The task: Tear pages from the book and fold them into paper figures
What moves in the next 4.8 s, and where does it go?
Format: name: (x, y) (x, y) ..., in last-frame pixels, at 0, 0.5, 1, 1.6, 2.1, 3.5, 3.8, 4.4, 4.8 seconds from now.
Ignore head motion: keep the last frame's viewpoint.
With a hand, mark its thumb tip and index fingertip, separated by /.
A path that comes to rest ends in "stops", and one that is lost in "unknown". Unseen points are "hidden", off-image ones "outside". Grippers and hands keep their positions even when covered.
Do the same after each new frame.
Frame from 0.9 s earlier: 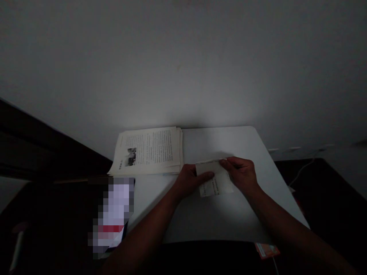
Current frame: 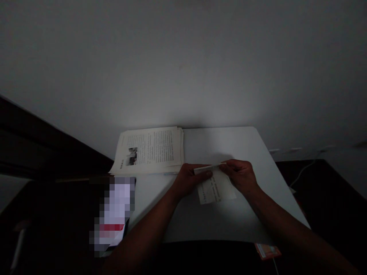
folded printed book page: (215, 183) (219, 184) (221, 183) (223, 186) (222, 188) (217, 193) (215, 193) stops
left hand: (212, 175)/(215, 169) (209, 174)/(217, 166) (206, 172)/(209, 165) (207, 172)/(210, 166) (209, 176)/(211, 174) (211, 177)/(210, 179) (212, 176)/(211, 178) (211, 173)/(210, 176) (212, 172)/(208, 176)
right hand: (220, 167)/(218, 168) (224, 166)/(222, 169) (225, 165)/(224, 167) (224, 165)/(223, 168) (223, 168)/(221, 170) (216, 174)/(216, 177) (215, 175)/(214, 178) (213, 173)/(215, 177) (212, 172)/(215, 176)

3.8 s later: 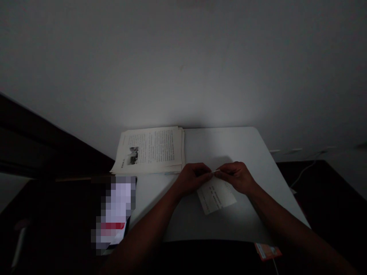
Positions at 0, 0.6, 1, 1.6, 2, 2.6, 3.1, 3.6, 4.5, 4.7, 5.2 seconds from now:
folded printed book page: (216, 192) (214, 191) (214, 192) (213, 189) (212, 169) (208, 176) (204, 173) (209, 173) (205, 170) stops
left hand: (212, 176)/(212, 178) (212, 173)/(210, 176) (213, 172)/(208, 176) (209, 166)/(202, 178) (207, 164)/(205, 172) (193, 168)/(189, 162) (203, 188)/(203, 175) (212, 194)/(205, 173) (200, 191)/(200, 181) (203, 188)/(201, 182) (202, 183)/(200, 174)
right hand: (216, 175)/(215, 177) (214, 172)/(216, 177) (213, 171)/(215, 176) (213, 168)/(215, 172) (221, 156)/(221, 162) (222, 171)/(222, 179) (217, 172)/(220, 175) (223, 169)/(223, 174) (212, 188)/(212, 182) (212, 188)/(212, 182) (211, 184)/(213, 175)

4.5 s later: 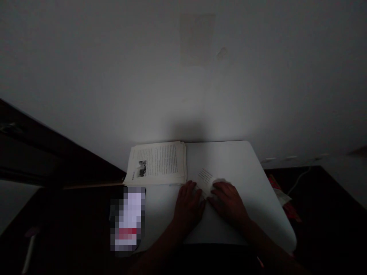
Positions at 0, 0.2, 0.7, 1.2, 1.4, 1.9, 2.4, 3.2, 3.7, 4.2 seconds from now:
left hand: (202, 200)/(202, 192) (204, 198)/(202, 193) (203, 193)/(202, 185) (206, 184)/(201, 172) (205, 181)/(201, 170) (201, 169)/(199, 163) (203, 186)/(203, 188) (207, 195)/(208, 184) (209, 193)/(210, 183) (209, 187)/(208, 175)
right hand: (212, 198)/(211, 193) (212, 198)/(212, 192) (211, 195)/(213, 186) (211, 189)/(212, 176) (212, 187)/(212, 174) (211, 185)/(211, 174) (211, 185)/(211, 174) (211, 185)/(211, 174) (211, 182)/(208, 171) (208, 177)/(203, 166)

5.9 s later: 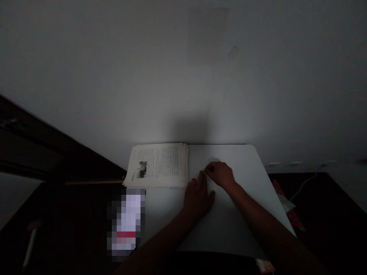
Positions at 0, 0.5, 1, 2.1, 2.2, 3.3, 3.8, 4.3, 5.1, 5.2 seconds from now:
folded printed book page: (209, 184) (208, 185) (206, 185) (206, 185) (207, 185) (209, 191) (210, 193) (207, 193) (206, 197) (206, 198)
left hand: (212, 192)/(206, 175) (206, 187)/(203, 176) (207, 197)/(198, 185) (196, 184)/(194, 185) (197, 181)/(195, 182) (208, 214)/(206, 195) (207, 210)/(205, 203) (198, 202)/(199, 200) (195, 192)/(192, 196) (195, 192)/(192, 196)
right hand: (206, 170)/(206, 170) (212, 180)/(211, 176) (212, 194)/(211, 183) (212, 194)/(211, 183) unknown

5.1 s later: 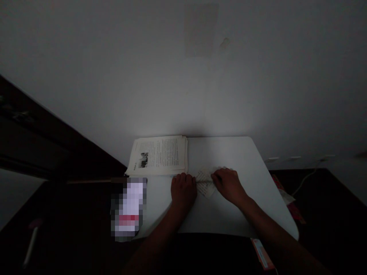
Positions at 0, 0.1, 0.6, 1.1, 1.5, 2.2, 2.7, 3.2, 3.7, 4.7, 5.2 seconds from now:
left hand: (194, 178)/(191, 182) (193, 179)/(191, 182) (193, 178)/(190, 182) (194, 178)/(190, 182) (206, 193)/(207, 184) (206, 194)/(206, 181) (207, 195)/(206, 181) (207, 194)/(207, 181) (206, 196)/(205, 183) (206, 196)/(205, 181) (202, 182)/(197, 172)

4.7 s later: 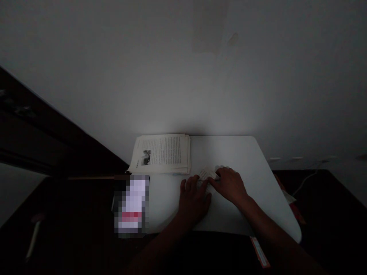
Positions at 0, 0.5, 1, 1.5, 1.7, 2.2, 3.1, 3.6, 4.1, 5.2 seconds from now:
folded printed book page: (208, 180) (208, 181) (209, 180) (207, 181) (207, 181) (207, 181) (208, 179) (210, 180) (211, 180) (207, 172)
left hand: (209, 194)/(208, 180) (205, 181)/(200, 170) (206, 178)/(200, 167) (198, 178)/(195, 167) (194, 179)/(192, 169) (201, 185)/(203, 182) (206, 191)/(210, 182) (206, 191)/(211, 182) (206, 191)/(211, 182) (208, 173)/(203, 154)
right hand: (210, 178)/(218, 177) (210, 178)/(218, 178) (210, 178)/(218, 178) (210, 179)/(218, 178) (210, 178)/(218, 178) (210, 179)/(217, 178) (215, 178)/(218, 177) (217, 179)/(218, 175) (219, 179)/(219, 174) (215, 171)/(216, 164)

